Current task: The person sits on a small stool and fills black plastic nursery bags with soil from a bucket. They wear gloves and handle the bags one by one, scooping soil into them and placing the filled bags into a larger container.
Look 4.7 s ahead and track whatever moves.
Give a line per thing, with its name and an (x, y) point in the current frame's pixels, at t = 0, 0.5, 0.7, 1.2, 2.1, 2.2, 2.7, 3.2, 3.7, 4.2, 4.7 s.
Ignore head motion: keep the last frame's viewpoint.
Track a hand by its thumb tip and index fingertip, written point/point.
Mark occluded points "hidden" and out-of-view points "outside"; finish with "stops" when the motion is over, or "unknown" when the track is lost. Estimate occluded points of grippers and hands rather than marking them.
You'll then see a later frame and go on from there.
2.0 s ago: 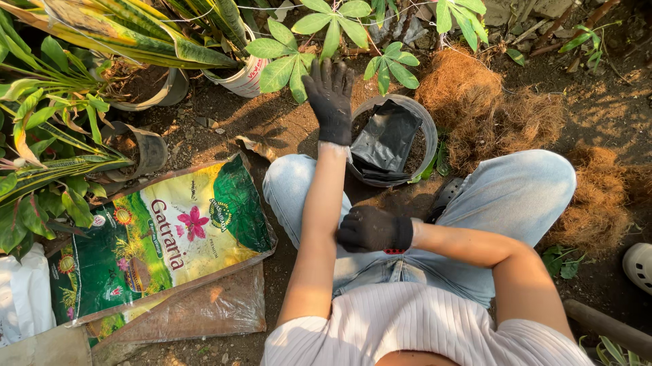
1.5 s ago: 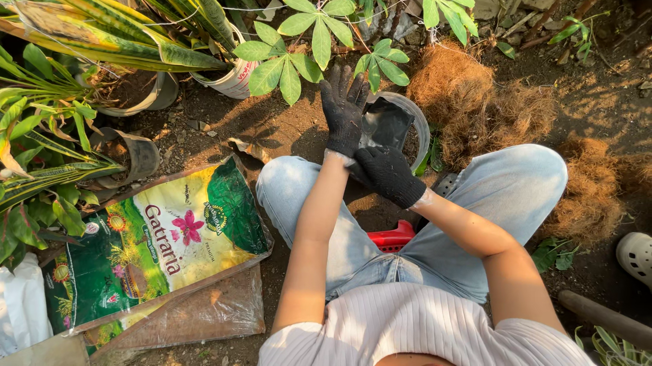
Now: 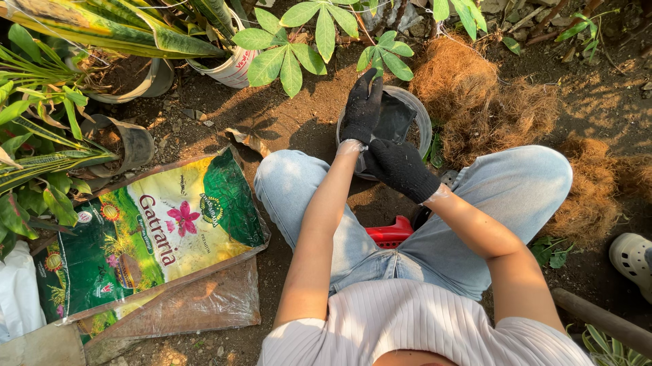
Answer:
left hand: (379, 81)/(374, 71) (385, 103)/(372, 90) (382, 105)/(368, 93) (386, 100)/(369, 88) (388, 118)/(380, 99) (387, 120)/(379, 98) (389, 120)/(380, 100) (396, 124)/(388, 107) (391, 129)/(388, 112) (389, 127)/(385, 108) (345, 71)/(355, 67)
right hand: (366, 159)/(367, 144) (361, 167)/(371, 149) (361, 163)/(368, 157) (368, 162)/(377, 160) (362, 169)/(367, 154) (365, 169)/(367, 152) (364, 175)/(367, 165) (365, 159)/(368, 143) (366, 159)/(362, 142) (359, 178)/(350, 161) (353, 168)/(352, 153)

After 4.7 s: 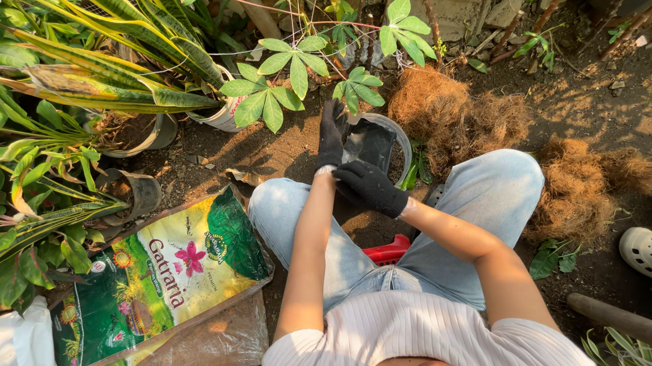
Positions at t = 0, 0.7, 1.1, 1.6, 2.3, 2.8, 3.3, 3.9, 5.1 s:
left hand: (326, 104)/(337, 100) (322, 107)/(334, 99) (320, 110)/(334, 103) (340, 111)/(343, 102) (352, 125)/(358, 120) (344, 118)/(357, 107) (320, 116)/(356, 91) (312, 120)/(337, 95) (280, 117)/(301, 90)
right hand: (338, 187)/(335, 174) (340, 178)/(345, 171) (341, 203)/(336, 197) (339, 183)/(341, 177) (341, 179)/(339, 170) (334, 196)/(332, 186) (380, 129)/(383, 111) (350, 172)/(348, 159) (354, 181)/(351, 174)

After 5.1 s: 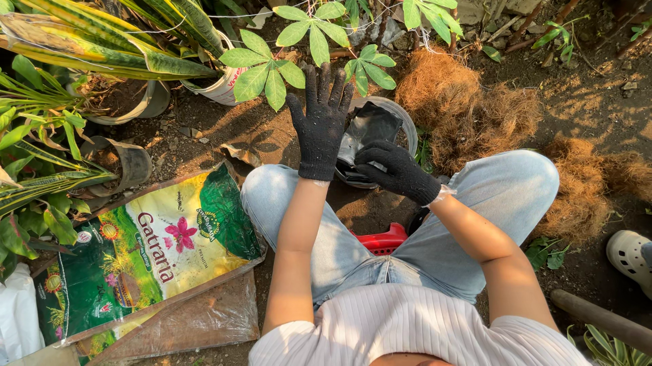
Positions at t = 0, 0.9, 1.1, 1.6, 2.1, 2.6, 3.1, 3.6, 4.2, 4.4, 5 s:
left hand: (287, 95)/(311, 66) (390, 121)/(391, 107) (385, 117)/(387, 108) (332, 107)/(330, 107) (345, 136)/(332, 131) (400, 154)/(398, 134) (401, 140)/(401, 122) (373, 129)/(383, 129) (331, 104)/(369, 97) (340, 108)/(380, 99) (362, 111)/(387, 100)
right hand: (362, 170)/(360, 163) (395, 137)/(398, 112) (394, 137)/(397, 111) (397, 127)/(397, 106) (393, 131)/(394, 111) (404, 117)/(395, 100) (416, 114)/(407, 98) (364, 160)/(371, 134) (416, 115)/(373, 118) (423, 114)/(378, 117) (427, 118)/(378, 115)

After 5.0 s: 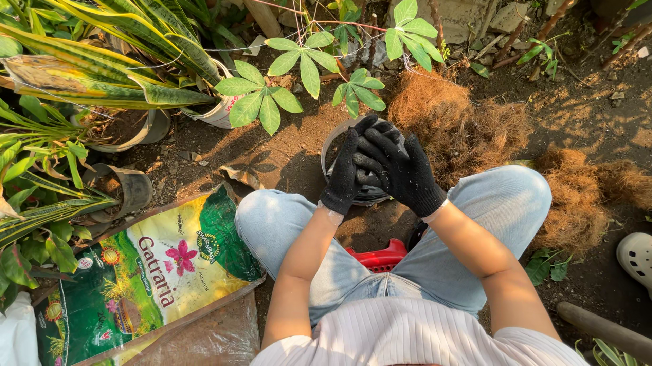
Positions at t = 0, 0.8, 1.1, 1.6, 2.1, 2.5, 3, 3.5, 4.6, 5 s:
left hand: (351, 130)/(375, 118) (391, 149)/(397, 143) (388, 152)/(396, 145) (410, 166)/(411, 163) (420, 175)/(422, 187) (431, 187)/(422, 172) (421, 186)/(418, 181) (431, 202)/(427, 197) (418, 201)/(424, 195) (393, 156)/(393, 150)
right hand: (413, 135)/(368, 133) (438, 147)/(420, 106) (421, 157)/(412, 115) (460, 119)/(435, 89) (466, 110)/(441, 85) (476, 109)/(452, 90) (460, 117)/(438, 104) (420, 108)/(406, 102) (365, 168)/(366, 142) (350, 188)/(348, 174)

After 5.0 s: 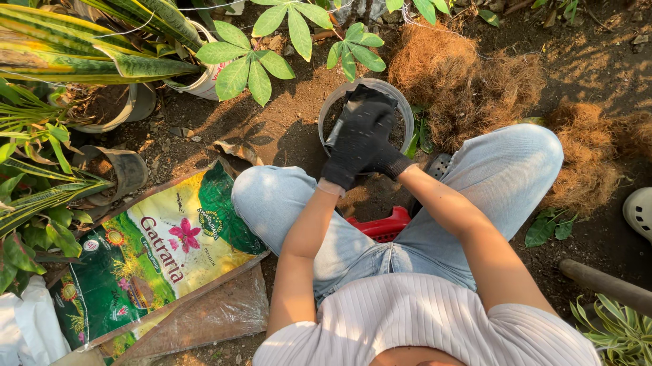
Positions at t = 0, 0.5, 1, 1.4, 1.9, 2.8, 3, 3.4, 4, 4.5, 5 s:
stack of black plastic nursery bags: (354, 114) (358, 122) (364, 117) (367, 118) (364, 120) (368, 121) (355, 126) (359, 120) (386, 99) (405, 96) (390, 99)
left hand: (390, 123)/(389, 117) (361, 117)/(346, 111) (369, 132)/(343, 124) (367, 134)/(341, 126) (358, 129)/(346, 126) (336, 121)/(329, 140) (327, 105)/(353, 111) (331, 119)/(343, 115) (348, 114)/(351, 107) (351, 104)/(355, 106) (359, 111)/(361, 113)
right hand: (346, 158)/(344, 144) (363, 155)/(367, 146) (359, 155)/(368, 142) (356, 151)/(372, 141) (361, 176)/(359, 144) (382, 136)/(385, 126) (379, 147)/(371, 132) (367, 166)/(357, 151) (392, 106)/(410, 81) (398, 101)/(396, 88) (390, 112)/(390, 91)

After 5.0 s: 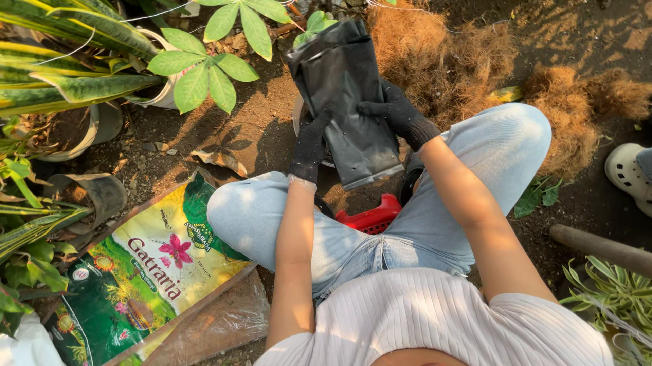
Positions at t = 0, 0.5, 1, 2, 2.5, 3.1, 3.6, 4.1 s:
left hand: (330, 109)/(333, 111) (333, 124)/(329, 109) (334, 115)/(320, 94) (318, 127)/(316, 105) (324, 113)/(317, 94) (320, 120)/(317, 106) (325, 117)/(324, 104) (329, 116)/(316, 96)
right hand: (360, 108)/(358, 86) (362, 106)/(362, 98) (355, 111)/(359, 80) (358, 109)/(357, 94) (352, 111)/(354, 85) (352, 114)/(359, 86) (346, 119)/(359, 77) (355, 108)/(353, 96)

